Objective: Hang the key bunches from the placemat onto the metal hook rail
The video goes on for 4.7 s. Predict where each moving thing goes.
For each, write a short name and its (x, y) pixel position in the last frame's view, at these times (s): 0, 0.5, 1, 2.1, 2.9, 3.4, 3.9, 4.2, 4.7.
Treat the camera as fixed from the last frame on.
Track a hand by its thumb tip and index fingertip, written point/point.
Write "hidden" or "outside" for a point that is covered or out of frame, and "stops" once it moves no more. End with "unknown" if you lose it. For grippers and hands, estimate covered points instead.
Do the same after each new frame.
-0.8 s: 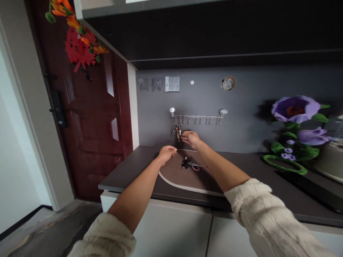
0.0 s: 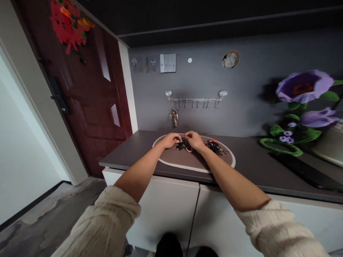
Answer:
black-headed key bunch: (181, 144) (179, 143) (178, 139) (180, 135) (181, 111) stops
left hand: (179, 141)/(182, 141) (178, 140)/(178, 140) (178, 134)/(177, 135) (180, 130)/(179, 130) (175, 133)/(177, 135) (175, 134)/(177, 135) (175, 134)/(176, 135) (176, 136)/(176, 137) (181, 144)/(182, 142)
right hand: (186, 137)/(184, 136) (185, 138)/(183, 137) (181, 136)/(180, 137) (182, 130)/(182, 132) (184, 107)/(184, 108) (184, 107)/(182, 108) unknown

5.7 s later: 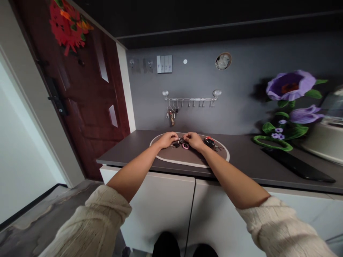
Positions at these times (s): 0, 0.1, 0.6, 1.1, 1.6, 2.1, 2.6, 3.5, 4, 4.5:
silver keys on ring: hidden hidden (178, 136) (179, 135) (181, 129) (181, 112) stops
left hand: (178, 138)/(178, 141) (178, 137)/(178, 139) (177, 133)/(177, 134) (179, 131)/(179, 133) (176, 132)/(177, 132) (176, 134)/(176, 135) (177, 133)/(176, 135) (177, 134)/(176, 136) (179, 139)/(178, 140) (178, 147)/(178, 143)
right hand: (184, 139)/(183, 140) (184, 138)/(183, 139) (181, 135)/(180, 136) (182, 132)/(182, 133) (184, 127)/(185, 129) (185, 110)/(185, 110) (184, 107)/(184, 107) (185, 113)/(185, 114) (185, 127)/(185, 127) (185, 137)/(184, 136)

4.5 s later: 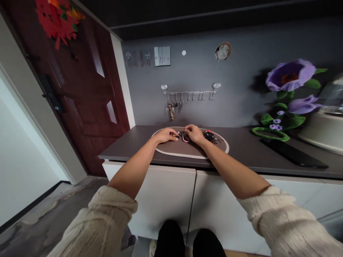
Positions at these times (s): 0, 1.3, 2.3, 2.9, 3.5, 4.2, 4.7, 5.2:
small black key on ring: (177, 136) (177, 130) (179, 128) (181, 130) (187, 115) (190, 102) stops
left hand: (179, 140)/(179, 137) (178, 128)/(175, 126) (177, 127)/(176, 125) (180, 129)/(181, 129) (180, 128)/(180, 130) (180, 127)/(180, 129) stops
right hand: (186, 130)/(185, 130) (179, 132)/(179, 128) (182, 127)/(180, 128) (184, 125)/(183, 126) (189, 111)/(188, 113) (194, 99)/(191, 99) (193, 101)/(191, 101) (192, 105)/(191, 105)

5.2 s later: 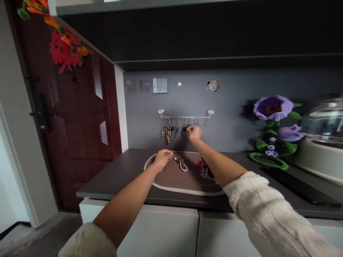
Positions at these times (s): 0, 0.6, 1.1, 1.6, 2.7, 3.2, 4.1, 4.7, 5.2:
keychain with pink loop: (182, 166) (182, 166) (182, 166) (181, 162) (181, 157) (188, 140) (188, 138) stops
left hand: (173, 154)/(173, 154) (179, 160)/(177, 158) (179, 155)/(179, 157) (178, 148)/(178, 148) (179, 147)/(180, 146) (182, 151)/(181, 153) (181, 152)/(180, 155) (182, 153)/(181, 156) (184, 157)/(183, 158)
right hand: (188, 129)/(186, 129) (184, 156)/(182, 154) (185, 158)/(182, 157) (183, 151)/(181, 151) (186, 146)/(186, 147) (194, 132)/(193, 132) unknown

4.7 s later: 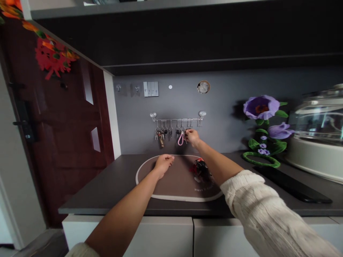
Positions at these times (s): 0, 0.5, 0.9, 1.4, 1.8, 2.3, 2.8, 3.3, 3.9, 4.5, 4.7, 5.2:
keys with red tag: (196, 167) (196, 167) (196, 167) (196, 167) (194, 170) (192, 167) (192, 165) (193, 162) (194, 162) (192, 147) (191, 139) (188, 133)
left hand: (176, 157)/(174, 160) (177, 160)/(176, 162) (182, 162)/(181, 162) (193, 163)/(194, 164) (194, 164)/(194, 165) (190, 158)/(192, 159) (189, 154)/(190, 155) (190, 151)/(190, 152) (193, 152)/(192, 151) (186, 151)/(186, 152) stops
right hand: (186, 133)/(185, 133) (190, 137)/(189, 135) (197, 147)/(195, 146) (198, 154)/(196, 152) (198, 154)/(196, 153) (197, 154)/(195, 153) (196, 154)/(194, 152) (194, 154)/(193, 153) (196, 153)/(196, 154) (194, 140)/(195, 140) (193, 133)/(194, 133) (191, 129)/(190, 127)

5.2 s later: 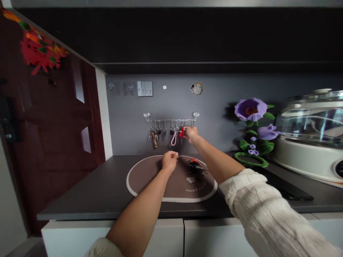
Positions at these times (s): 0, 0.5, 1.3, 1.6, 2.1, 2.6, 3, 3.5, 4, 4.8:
left hand: (177, 153)/(179, 155) (178, 153)/(179, 155) (182, 157)/(183, 158) (185, 161)/(185, 160) (188, 168)/(189, 165) (186, 165)/(186, 165) (183, 159)/(183, 160) (182, 153)/(182, 154) (183, 151)/(183, 151) (185, 151)/(184, 151)
right hand: (185, 130)/(183, 128) (184, 131)/(183, 130) (185, 139)/(185, 137) (191, 145)/(190, 144) (192, 156)/(191, 155) (192, 157)/(190, 156) (190, 158)/(189, 157) (188, 158)/(186, 155) (188, 156)/(187, 153) (190, 154)/(188, 154)

